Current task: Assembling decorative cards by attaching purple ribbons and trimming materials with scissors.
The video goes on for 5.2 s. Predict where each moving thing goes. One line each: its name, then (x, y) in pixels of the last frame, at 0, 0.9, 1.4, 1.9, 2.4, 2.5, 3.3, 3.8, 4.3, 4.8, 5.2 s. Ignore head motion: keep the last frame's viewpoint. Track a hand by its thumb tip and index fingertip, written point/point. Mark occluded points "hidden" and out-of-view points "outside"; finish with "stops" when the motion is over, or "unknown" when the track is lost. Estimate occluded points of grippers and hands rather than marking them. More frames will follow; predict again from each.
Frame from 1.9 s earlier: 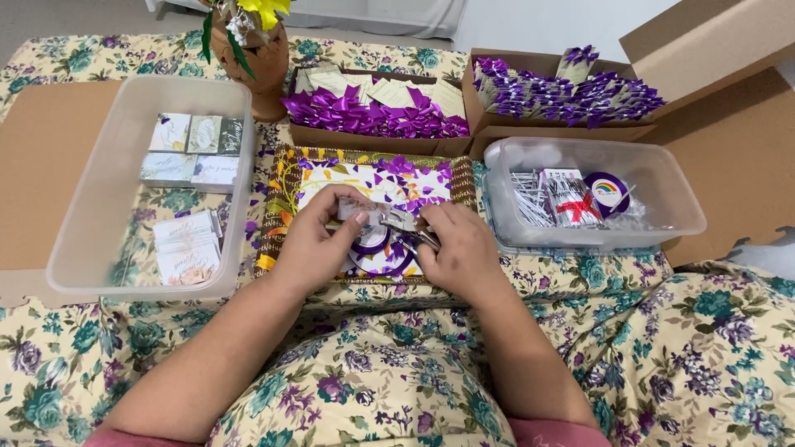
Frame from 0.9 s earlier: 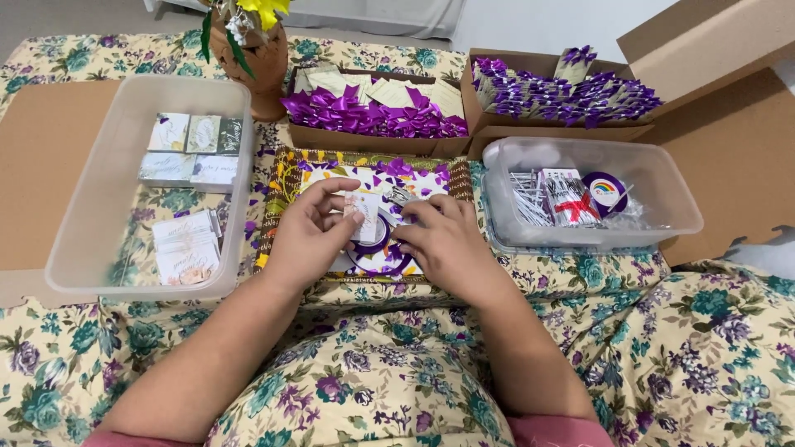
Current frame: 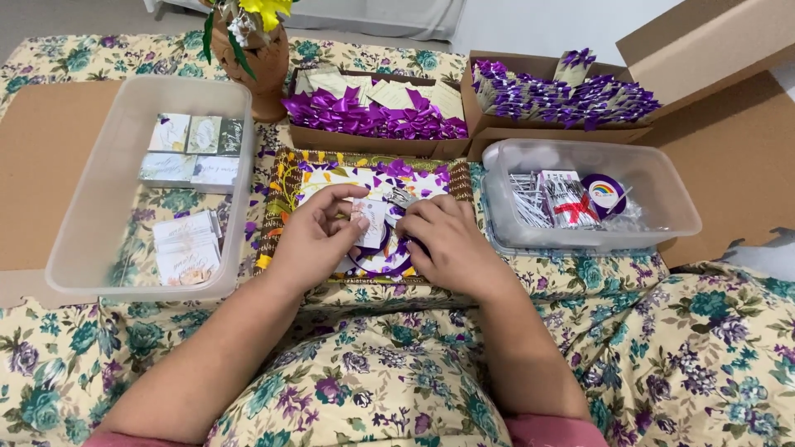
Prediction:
small white floral card: (368, 223) (379, 229) (382, 237) (381, 242) (375, 246) (372, 246) (375, 244) (373, 249) stops
short purple ribbon piece: hidden (425, 203) (397, 208) (378, 221) (387, 228) (386, 228) (388, 232) (381, 228) (374, 233) (374, 234) (386, 231)
left hand: (362, 224)/(364, 194) (368, 231)/(367, 203) (374, 239)/(372, 214) (373, 239)/(374, 214) (372, 229)/(372, 219) (371, 229)/(371, 221) (375, 231)/(375, 224) stops
right hand: (413, 247)/(407, 237) (421, 212)/(428, 194) (406, 208)/(404, 205) (394, 217)/(390, 213) (404, 222)/(393, 214) (400, 223)/(391, 211) (401, 225)/(387, 211) (387, 240)/(395, 195) (377, 243)/(373, 225) (375, 238)/(377, 225) (412, 219)/(396, 195)

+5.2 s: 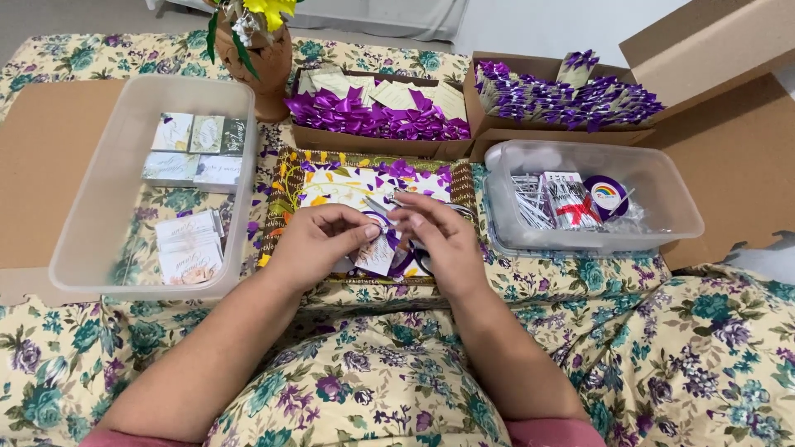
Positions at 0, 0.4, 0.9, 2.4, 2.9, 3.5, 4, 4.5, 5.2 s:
short purple ribbon piece: (388, 231) (393, 246) (396, 254) (386, 234) (385, 233) (388, 236) (383, 230) (391, 235) (384, 232)
left hand: (372, 235)/(373, 228) (378, 247)/(381, 238) (380, 255)/(383, 246) (375, 242)/(377, 233) (376, 240)/(377, 231) (373, 240)/(375, 233) (370, 236)/(371, 231) (371, 233)/(372, 226) (375, 242)/(375, 230)
right hand: (413, 219)/(397, 195) (398, 238)/(392, 225) (395, 240)/(397, 224) (393, 241)/(390, 232) (391, 236)/(391, 234) (393, 233)/(389, 225) (381, 240)/(383, 222) (402, 234)/(390, 227) (386, 239)/(388, 235)

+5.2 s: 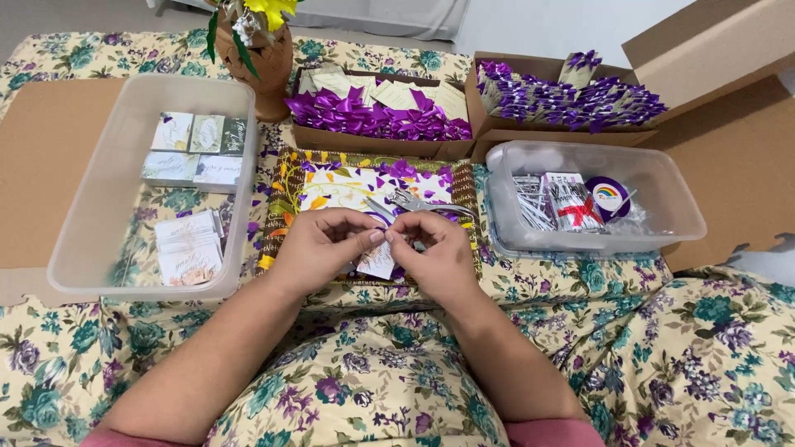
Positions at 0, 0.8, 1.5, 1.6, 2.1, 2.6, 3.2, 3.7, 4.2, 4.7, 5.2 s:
small white floral card: (376, 258) (376, 258) (377, 258) (377, 258) (376, 258) (368, 261) (375, 261) (377, 259) (388, 255) (397, 241) (389, 240)
short purple ribbon piece: (385, 232) (387, 239) (387, 239) (387, 239) (380, 236) (381, 241) (388, 238) (391, 236) (392, 232) (406, 221) (403, 224)
left hand: (376, 242)/(376, 230) (376, 243)/(365, 215) (377, 247)/(374, 198) (378, 247)/(375, 197) (363, 224)/(372, 194) (372, 237)/(368, 206) (378, 243)/(384, 237) (377, 240)/(383, 238) (377, 251)/(383, 245) (382, 250)/(386, 249) (374, 248)/(378, 249)
right hand: (386, 239)/(389, 235) (388, 240)/(392, 230) (392, 240)/(404, 227) (390, 238)/(403, 227) (397, 237)/(407, 216) (386, 247)/(393, 218) (393, 246)/(400, 217) (393, 244)/(399, 217) (411, 228)/(405, 221) (420, 221)/(417, 223) (424, 223)/(413, 221)

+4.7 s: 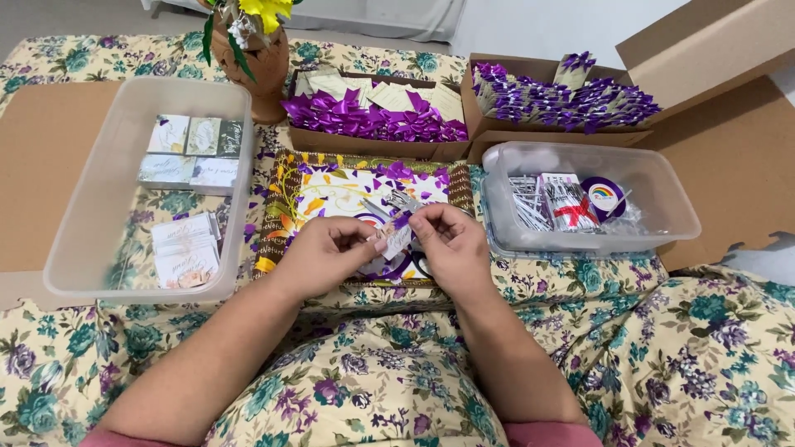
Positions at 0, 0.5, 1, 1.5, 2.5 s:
small white floral card: (393, 241) (385, 240) (384, 241) (384, 242) (368, 255)
short purple ribbon piece: (401, 221) (398, 224) (401, 226) (400, 230) (377, 238)
right hand: (416, 220)/(412, 222) (419, 222)/(408, 221) (413, 233)/(407, 237) (408, 244)/(412, 230) (388, 254)/(389, 238)

